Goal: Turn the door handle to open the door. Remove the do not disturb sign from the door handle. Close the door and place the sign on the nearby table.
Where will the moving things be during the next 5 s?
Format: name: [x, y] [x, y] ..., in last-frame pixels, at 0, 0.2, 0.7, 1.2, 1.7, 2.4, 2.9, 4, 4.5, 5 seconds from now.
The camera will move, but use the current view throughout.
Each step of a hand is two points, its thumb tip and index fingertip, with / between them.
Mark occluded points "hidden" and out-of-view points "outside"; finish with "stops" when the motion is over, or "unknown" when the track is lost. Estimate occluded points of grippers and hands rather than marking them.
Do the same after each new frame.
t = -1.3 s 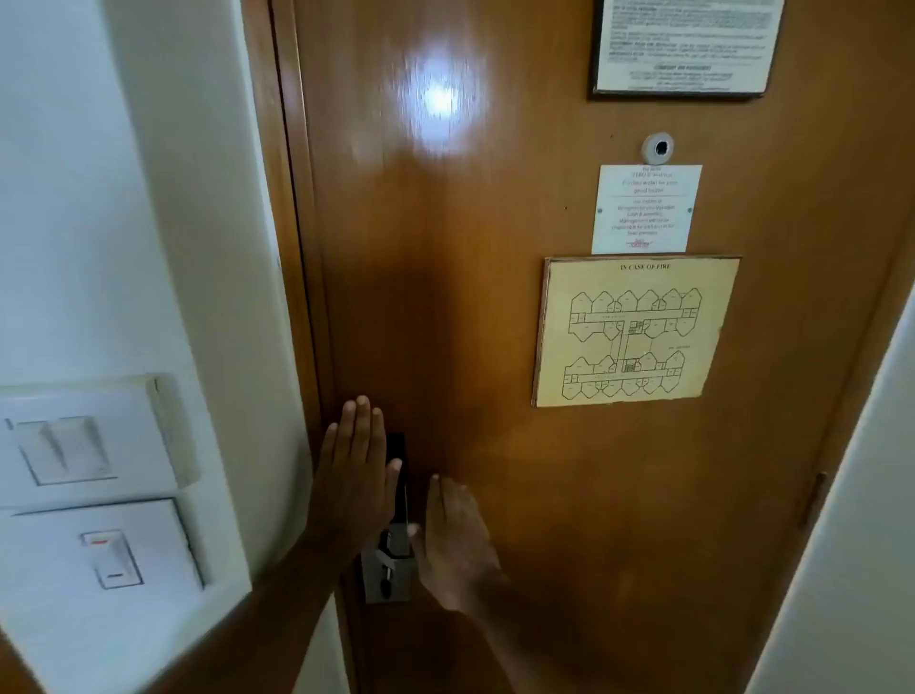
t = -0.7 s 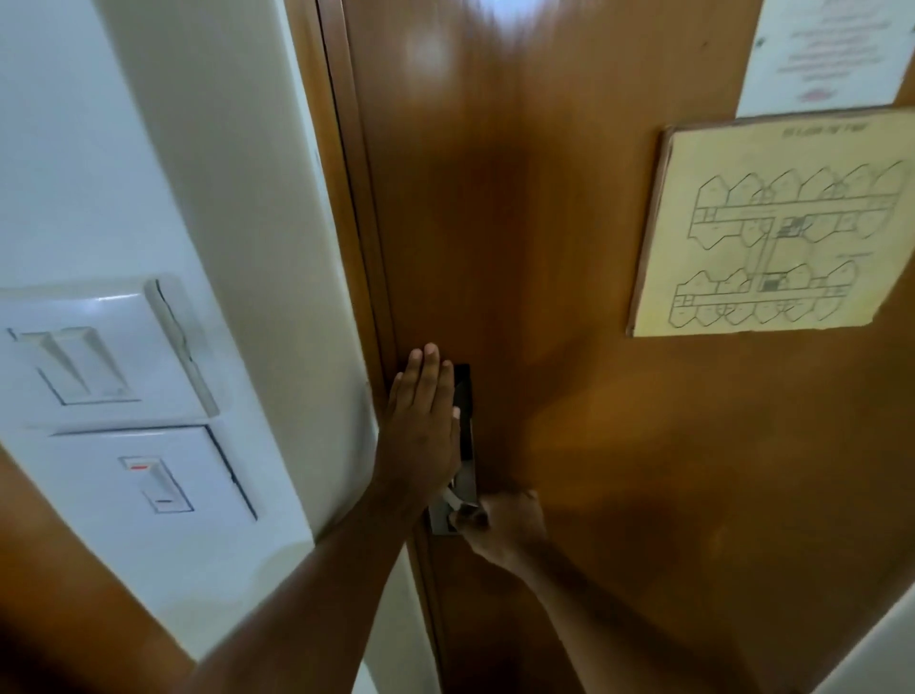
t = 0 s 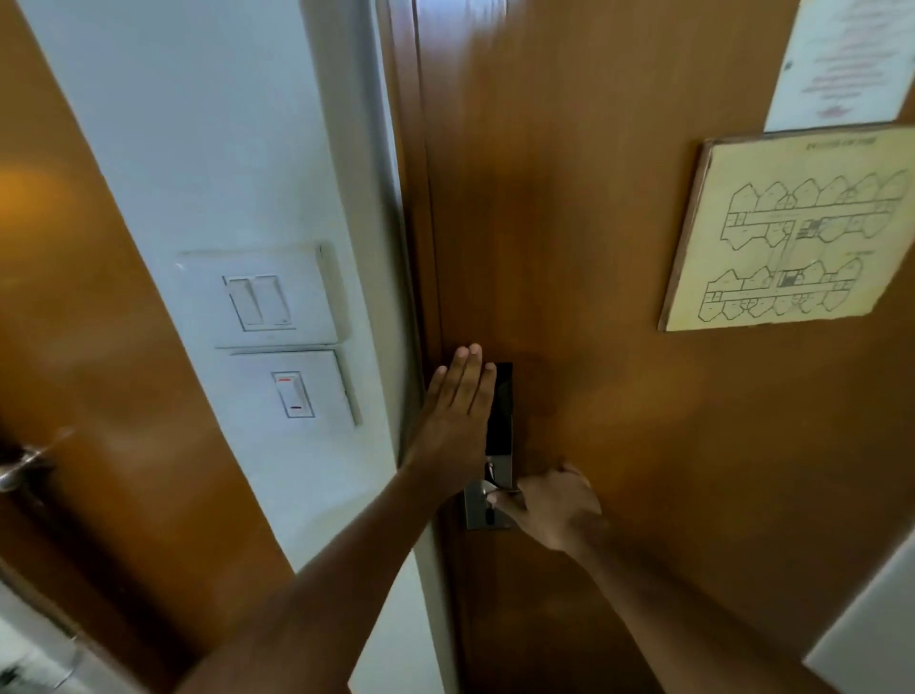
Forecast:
brown wooden door: [643, 343] [644, 374] [696, 439] outside outside outside outside [751, 462] [658, 387] [627, 347]
silver lever door handle: [532, 494] [545, 513] [642, 685] [642, 685] [642, 685] [642, 685] [642, 685] [642, 685] [547, 536] [515, 465]
white do not disturb sign: hidden hidden hidden hidden outside outside outside [411, 541] [393, 469] [379, 449]
left hand: [484, 419]/[481, 358] [493, 425]/[452, 364] [512, 594]/[480, 469] outside unknown
right hand: [489, 493]/[534, 512] [496, 514]/[545, 545] [621, 612]/[649, 572] unknown

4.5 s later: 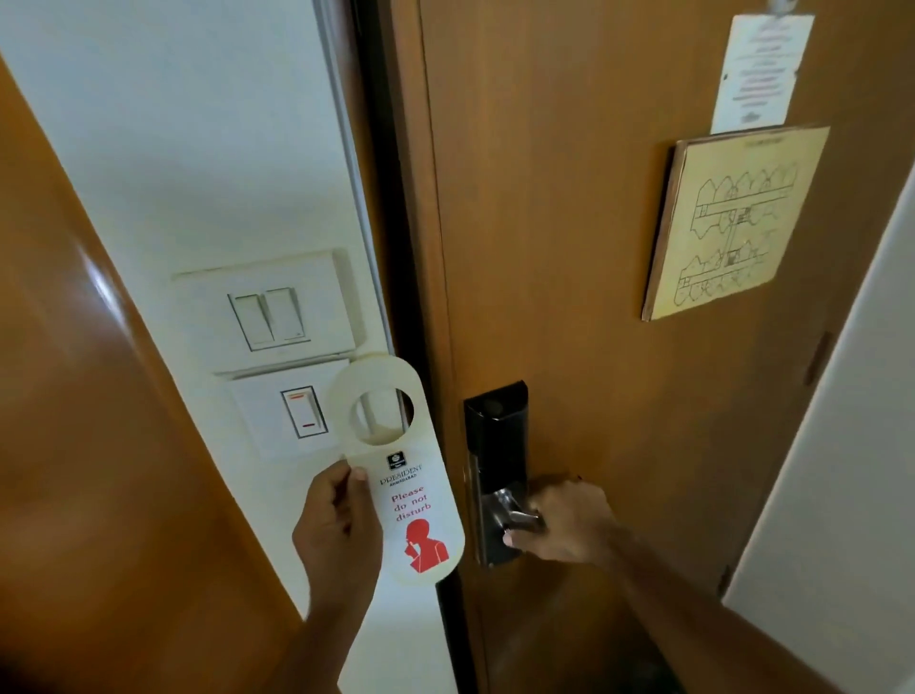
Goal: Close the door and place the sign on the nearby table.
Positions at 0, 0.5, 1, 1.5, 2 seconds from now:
brown wooden door: [622, 351] [582, 324] [576, 312] [587, 309] [587, 309]
silver lever door handle: [540, 508] [495, 452] [485, 431] [496, 422] [500, 427]
white do not disturb sign: [400, 472] [381, 456] [379, 460] [387, 453] [529, 454]
left hand: [359, 474]/[361, 464] [351, 456]/[360, 439] [354, 451]/[362, 437] [357, 461]/[362, 445] [516, 477]/[518, 470]
right hand: [501, 533]/[547, 528] [470, 464]/[498, 471] [465, 442]/[485, 448] [473, 475]/[478, 417] [573, 545]/[617, 475]

